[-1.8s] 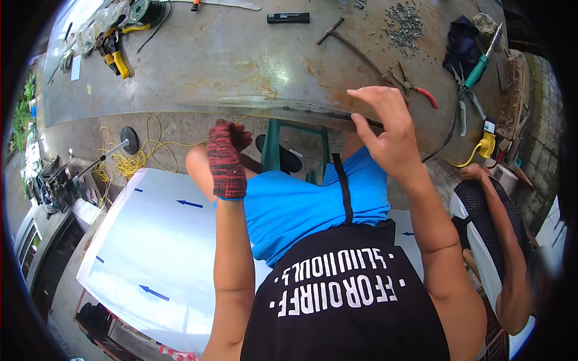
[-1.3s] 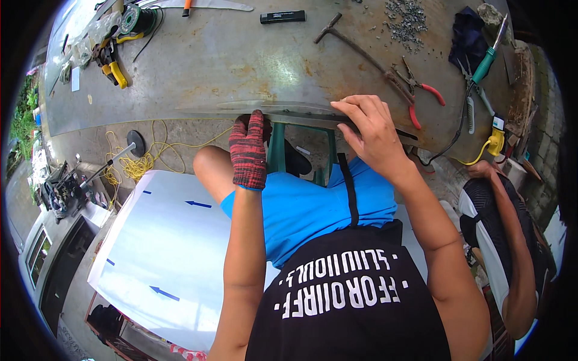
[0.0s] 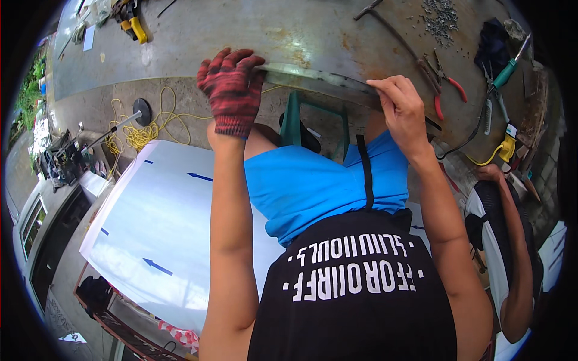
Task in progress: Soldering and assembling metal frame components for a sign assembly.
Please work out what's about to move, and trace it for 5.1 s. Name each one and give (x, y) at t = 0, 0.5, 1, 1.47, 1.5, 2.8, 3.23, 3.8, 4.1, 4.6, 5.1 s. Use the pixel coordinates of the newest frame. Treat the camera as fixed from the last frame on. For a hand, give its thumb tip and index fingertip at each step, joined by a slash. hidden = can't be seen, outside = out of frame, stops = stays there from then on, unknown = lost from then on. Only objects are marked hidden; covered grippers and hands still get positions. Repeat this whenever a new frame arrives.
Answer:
long curved metal strip frame: (327, 82) (328, 81) (332, 83) (330, 81) (329, 81) (312, 81) (308, 79) (308, 79) (309, 80) (308, 81) (327, 88)
left hand: (259, 73)/(258, 58) (279, 69)/(283, 65) (273, 73)/(276, 61) (263, 84)/(257, 87) (263, 83)/(258, 86) (266, 63)/(257, 67) (262, 63)/(254, 69) (268, 64)/(256, 70) (270, 65)/(255, 70) stops
right hand: (381, 93)/(374, 84) (392, 94)/(385, 87) (390, 95)/(384, 86) (363, 95)/(356, 80) (360, 96)/(352, 80) (312, 76)/(297, 66) (310, 77)/(297, 67) (312, 78)/(293, 67) (311, 77)/(293, 67) (310, 78)/(292, 68) (318, 68)/(310, 49)

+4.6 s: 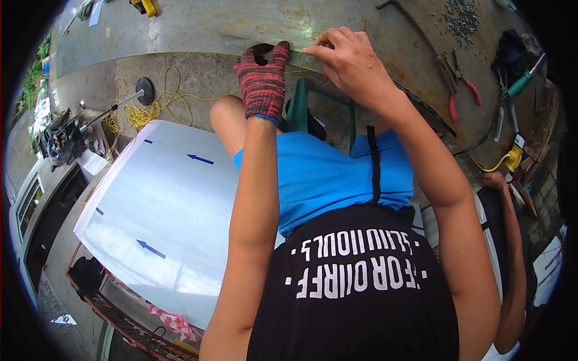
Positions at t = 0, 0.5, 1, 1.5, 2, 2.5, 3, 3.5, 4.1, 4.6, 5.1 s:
long curved metal strip frame: (323, 65) (341, 75) (336, 70) (337, 70) (336, 70) (335, 69) (337, 69) (339, 72) (339, 70) (345, 71) (354, 75)
left hand: (285, 47)/(266, 50) (287, 47)/(265, 50) (292, 43)/(268, 44) (293, 43)/(269, 45) (294, 43)/(271, 46) (288, 44)/(271, 45) (280, 45)/(275, 31) (277, 46)/(284, 38) (273, 45)/(284, 35) (269, 52)/(284, 40) (268, 53)/(280, 42)
right hand: (326, 62)/(308, 49) (336, 51)/(330, 32) (324, 42)/(312, 36) (309, 48)/(311, 40) (313, 51)/(312, 44) (314, 52)/(312, 45) (313, 52)/(311, 45) (313, 54)/(311, 46) (312, 55)/(310, 48) (356, 6)/(346, 9) (464, 33)/(452, 21)

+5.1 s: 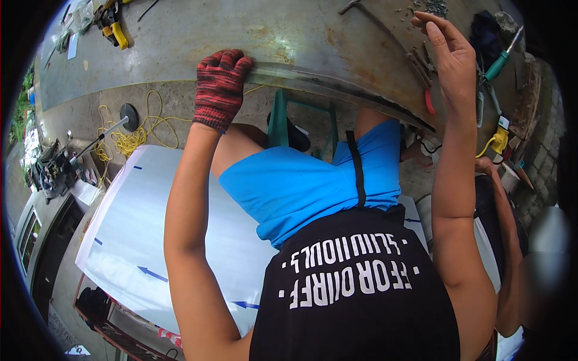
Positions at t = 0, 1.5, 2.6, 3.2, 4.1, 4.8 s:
long curved metal strip frame: (325, 84) (331, 91) (331, 91) (337, 88) hidden (317, 84)
right hand: (430, 25)/(417, 14) (440, 33)/(436, 28) (439, 33)/(439, 28) (418, 31)/(414, 23) (286, 65)/(279, 62) (284, 57)/(276, 62)

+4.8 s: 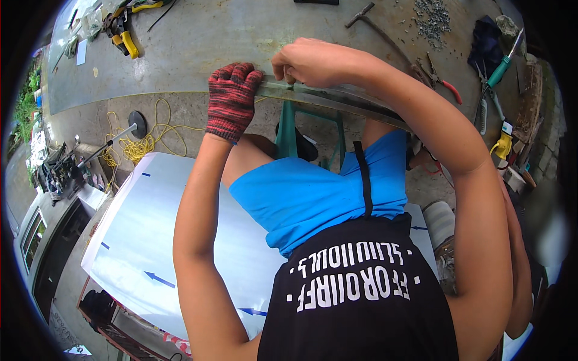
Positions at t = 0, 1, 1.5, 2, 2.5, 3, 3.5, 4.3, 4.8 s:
long curved metal strip frame: (325, 96) (324, 97) (325, 94) (347, 100) (345, 98) (344, 94) (334, 93) (320, 91) (324, 92)
green-handled soldering iron: (503, 66) (503, 66) (503, 66) (503, 66) (499, 64) hidden outside outside outside
left hand: (250, 84)/(258, 75) (249, 88)/(260, 74) (249, 83)/(257, 74) (244, 84)/(252, 74) (247, 84)/(256, 74) (254, 81)/(263, 70) (266, 82)/(268, 75) (268, 82)/(266, 74) (270, 81)/(268, 75)
right hand: (293, 69)/(286, 74) (292, 69)/(285, 74) (332, 26)/(318, 27) (512, 81)/(510, 68) (498, 84)/(491, 62) unknown

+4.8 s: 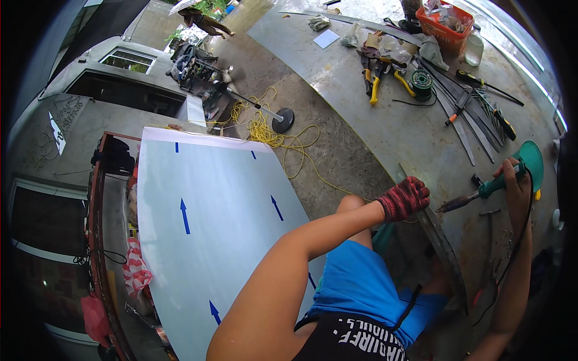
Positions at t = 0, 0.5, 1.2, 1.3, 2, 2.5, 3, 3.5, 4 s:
green-handled soldering iron: (489, 188) (490, 187) (494, 187) (494, 187) (500, 186) (498, 185) (486, 187) stops
right hand: (508, 161)/(501, 174) (508, 161)/(502, 174) (515, 160)/(508, 173) (515, 161)/(508, 173) (525, 162)/(515, 176) (520, 157)/(511, 174) (501, 154)/(493, 174) (495, 151)/(490, 173) (493, 150)/(489, 172)

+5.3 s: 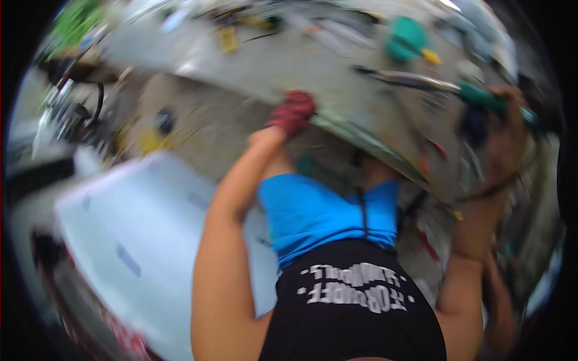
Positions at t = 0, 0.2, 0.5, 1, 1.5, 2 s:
long curved metal strip frame: (361, 137) (355, 140) (364, 136) (367, 141) (370, 146) (370, 146)
green-handled soldering iron: (473, 94) (492, 146) (501, 200) (498, 166) (484, 131) (474, 135)
left hand: (304, 114)/(311, 110) (290, 111)/(297, 108) (301, 103)/(308, 100) (301, 116)/(307, 98) (286, 149)/(283, 133) (269, 163)/(263, 157)
right hand: (501, 99)/(496, 91) (509, 161)/(505, 147) (490, 207)/(502, 198) (483, 172)/(492, 164) (473, 145)/(475, 132) (467, 156)/(464, 135)

